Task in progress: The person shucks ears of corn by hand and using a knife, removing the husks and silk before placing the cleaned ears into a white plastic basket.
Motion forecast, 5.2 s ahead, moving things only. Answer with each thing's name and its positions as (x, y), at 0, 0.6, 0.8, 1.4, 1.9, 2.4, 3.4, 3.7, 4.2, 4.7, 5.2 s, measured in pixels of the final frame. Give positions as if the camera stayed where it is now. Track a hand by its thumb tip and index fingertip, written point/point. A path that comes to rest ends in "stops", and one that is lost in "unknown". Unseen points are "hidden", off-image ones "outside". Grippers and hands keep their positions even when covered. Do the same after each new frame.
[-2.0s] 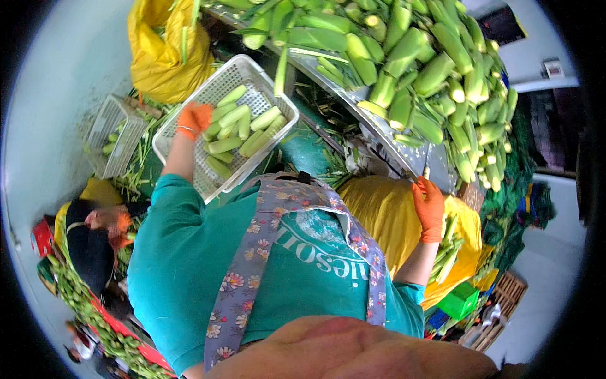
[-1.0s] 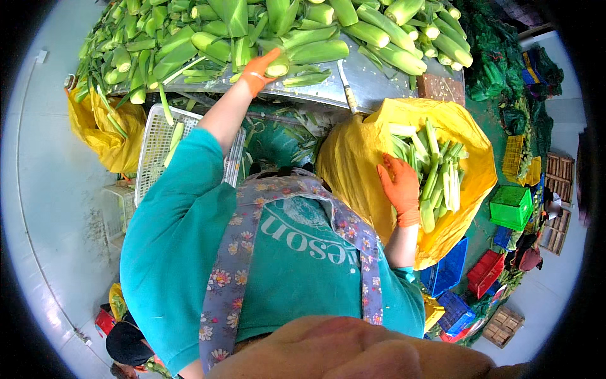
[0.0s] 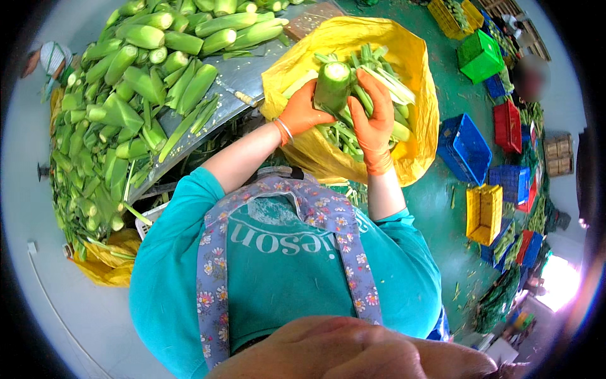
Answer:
ear of corn: (332, 88) (321, 86) (314, 83) (308, 86) (333, 97) (336, 71) (323, 82) (324, 98) (328, 91) (312, 89) (316, 92)
left hand: (335, 118)/(329, 80) (316, 120)/(326, 78) (308, 114)/(322, 79) (312, 62)/(330, 81) (330, 56)/(348, 70) (331, 48)/(349, 62) (332, 90)/(338, 78) (327, 105)/(340, 85) (328, 98)/(331, 79) (310, 75)/(335, 76) (314, 94)/(333, 77)
right hand: (349, 98)/(357, 74) (341, 93)/(346, 83) (333, 92)/(338, 87) (300, 100)/(299, 88) (347, 75)/(347, 71) (333, 71)/(340, 70) (343, 82)/(350, 73) (368, 86)/(366, 84) (363, 92)/(359, 94) (405, 95)/(410, 96) (333, 94)/(341, 86)

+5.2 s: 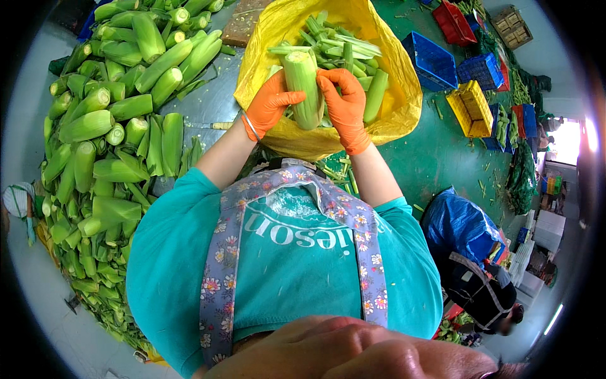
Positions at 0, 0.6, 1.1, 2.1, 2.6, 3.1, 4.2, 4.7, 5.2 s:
ear of corn: (303, 89) (301, 88) (303, 92) (289, 80) (288, 96) (288, 92) (284, 93) (290, 97) (295, 107)
left hand: (302, 93)/(308, 66) (300, 90)/(306, 60) (304, 98)/(310, 65) (299, 103)/(286, 57) (297, 123)/(297, 91) (296, 117)/(288, 83) (295, 100)/(299, 69) (302, 111)/(309, 76) (299, 121)/(309, 88)
right hand: (317, 83)/(320, 73) (313, 89)/(316, 72) (328, 82)/(334, 76) (294, 94)/(304, 57) (310, 88)/(314, 66) (308, 88)/(311, 84) (299, 87)/(298, 76) (312, 84)/(315, 79) (313, 87)/(308, 85)

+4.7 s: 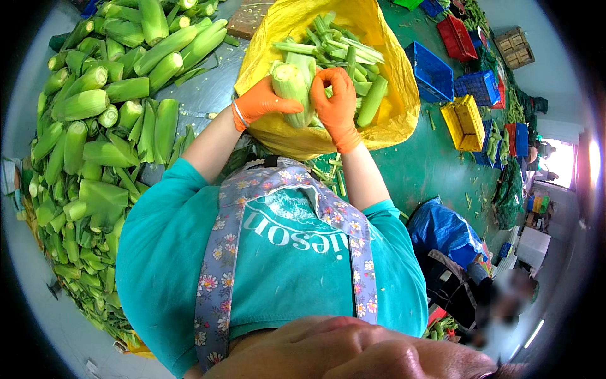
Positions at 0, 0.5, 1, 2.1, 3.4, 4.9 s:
ear of corn: (291, 94) (295, 104) (293, 78) (286, 78) (295, 94) (272, 64)
left hand: (302, 108)/(312, 74) (298, 118)/(310, 87) (284, 68)/(289, 60) (299, 87)/(299, 52) (303, 116)/(313, 73) (271, 60)/(273, 37)
right hand: (314, 82)/(318, 78) (315, 86)/(310, 83) (372, 79)/(359, 74) (304, 92)/(305, 87) (310, 97)/(312, 94) (340, 75)/(349, 58)

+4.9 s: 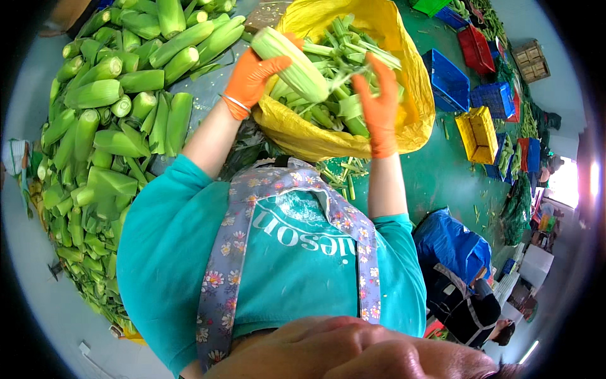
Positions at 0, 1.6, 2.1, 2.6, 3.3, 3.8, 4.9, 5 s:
ear of corn: (291, 64) (316, 94) (287, 61) (317, 75) (317, 79) (278, 60) (310, 80) (312, 81)
left hand: (291, 60)/(293, 37) (313, 92)/(325, 72) (258, 29)/(287, 32) (302, 44)/(318, 39) (317, 68)/(326, 54) (261, 42)/(274, 39) (307, 73)/(320, 49) (310, 85)/(321, 54)
right hand: (359, 81)/(369, 64) (334, 110)/(331, 99) (406, 109)/(389, 121) (321, 76)/(331, 56) (332, 66)/(328, 59) (355, 117)/(352, 122) (322, 76)/(327, 66) (327, 78)/(328, 71)

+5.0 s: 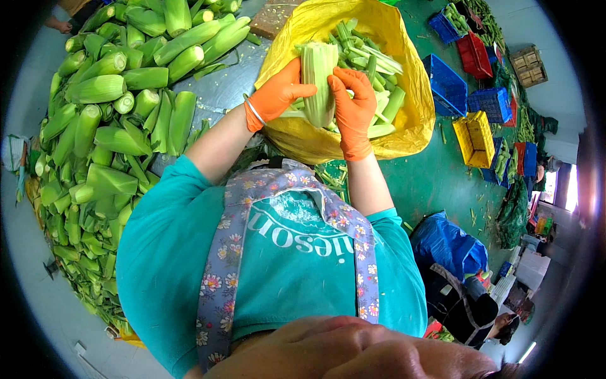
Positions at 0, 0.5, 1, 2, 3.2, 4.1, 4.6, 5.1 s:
ear of corn: (318, 83) (290, 77) (257, 49) (230, 131) (236, 167) (345, 147) (316, 153) (228, 195)
small knife with pale handle: (229, 114) (229, 114) (229, 114) hidden (250, 146) (358, 146) (407, 98) (280, 138)
left hand: (316, 86)/(326, 57) (288, 58)/(302, 48) (229, 30)/(246, 27) (186, 134)/(183, 121) (249, 167)/(244, 146) (354, 168)/(344, 142) (325, 181)/(324, 148) (247, 204)/(226, 186)
right hand: (332, 80)/(334, 74) (342, 75)/(340, 71) (306, 81)/(321, 52) (273, 136)/(253, 113) (272, 146)/(265, 128) (368, 153)/(368, 137) (405, 111)/(405, 104) (290, 155)/(290, 147)

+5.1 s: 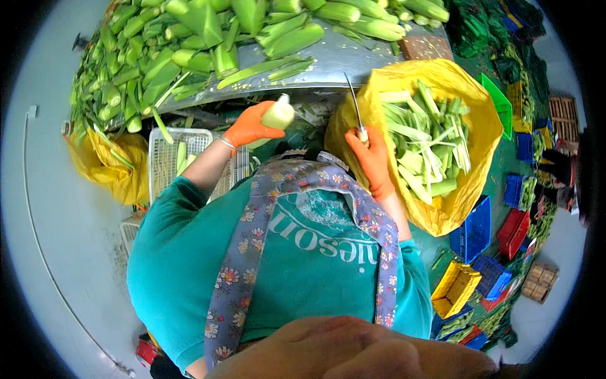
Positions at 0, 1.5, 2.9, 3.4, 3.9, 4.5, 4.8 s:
ear of corn: (278, 115) (232, 106) (195, 161) hidden hidden hidden hidden
small knife with pale handle: (358, 116) (232, 63) (410, 93) (335, 54) (303, 43) stops
ear of corn with broad green husk: (199, 19) (199, 19) (199, 19) (199, 19) (215, 20) (234, 56) (234, 71)
left hand: (284, 134)/(282, 110) (224, 83)/(252, 99) (203, 149)/(196, 150) (222, 84)/(223, 75) (224, 40)/(219, 29) (229, 58)/(236, 44) (248, 83)/(256, 63)
right hand: (349, 137)/(355, 133) (243, 78)/(244, 80) (413, 94)/(422, 88) (343, 70)/(359, 62) (298, 78)/(305, 70) (260, 58)/(262, 47) (266, 68)/(267, 49)

